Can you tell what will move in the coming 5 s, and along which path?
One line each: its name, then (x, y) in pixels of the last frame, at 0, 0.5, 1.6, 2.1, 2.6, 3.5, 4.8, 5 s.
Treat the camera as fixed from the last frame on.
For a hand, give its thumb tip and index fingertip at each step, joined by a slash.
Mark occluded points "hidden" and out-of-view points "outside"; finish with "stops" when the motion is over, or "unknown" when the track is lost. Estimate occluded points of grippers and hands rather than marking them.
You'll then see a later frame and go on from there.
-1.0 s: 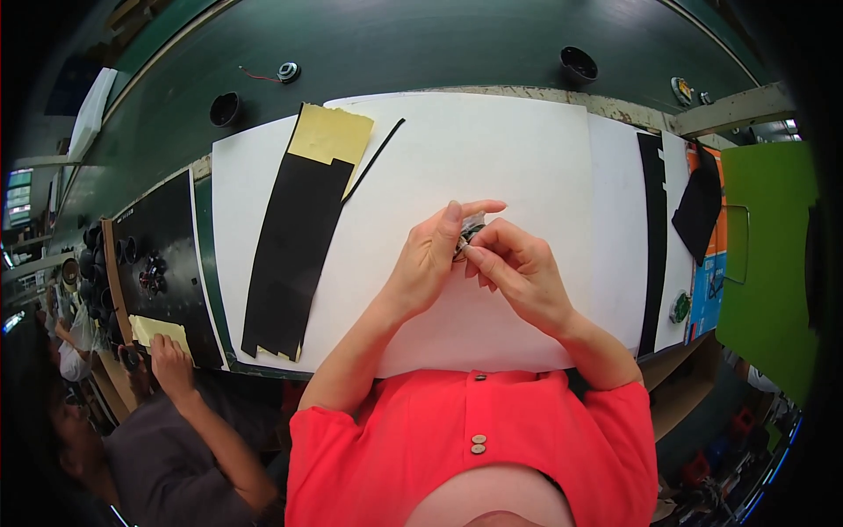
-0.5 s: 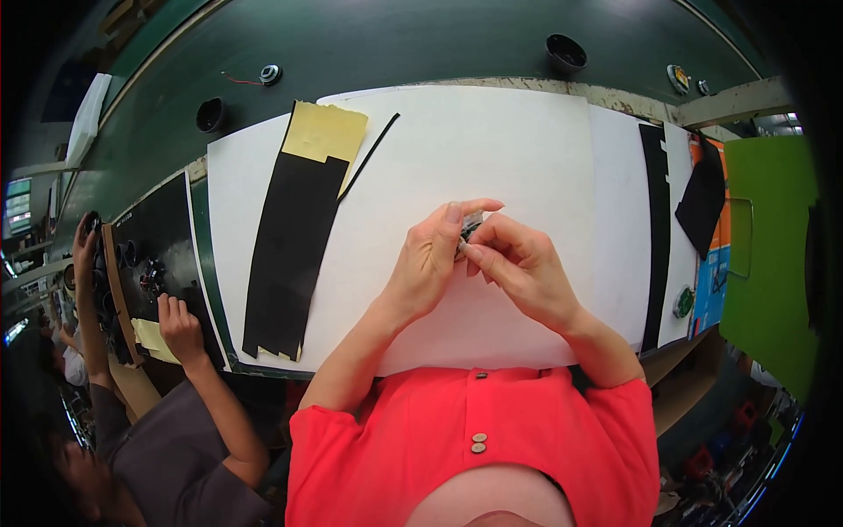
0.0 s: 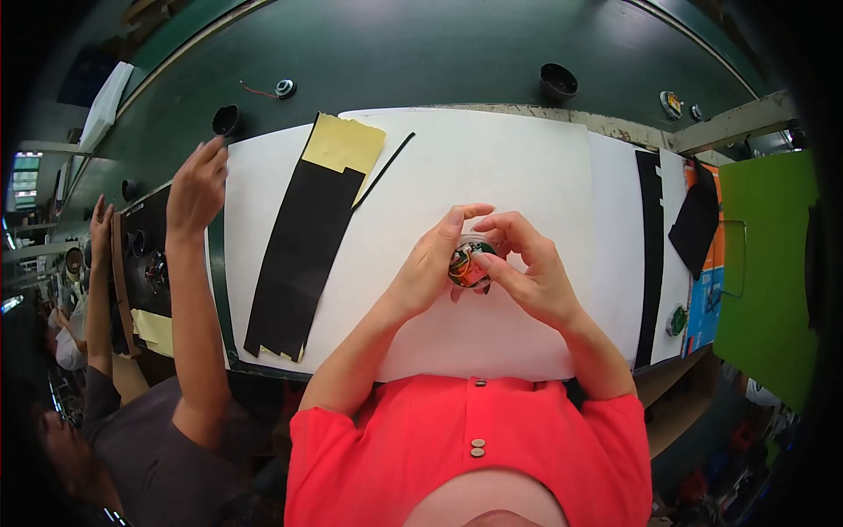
round circuit board assembly with yellow battery: (472, 263) (498, 244) (494, 249) (490, 252) (490, 251) (486, 259) (495, 56) (486, 49)
left hand: (456, 208)/(493, 212) (479, 248)/(480, 231) (475, 242)/(486, 220) (475, 243)/(486, 225) (474, 246)/(485, 226) (471, 247)/(480, 231) (385, 198)/(386, 185) (348, 173)/(348, 169)
right hand: (480, 258)/(483, 233) (500, 233)/(510, 217) (497, 235)/(501, 225) (493, 242)/(494, 228) (496, 245)/(491, 226) (494, 247)/(482, 227) (505, 53)/(509, 40) (493, 88)/(493, 68)

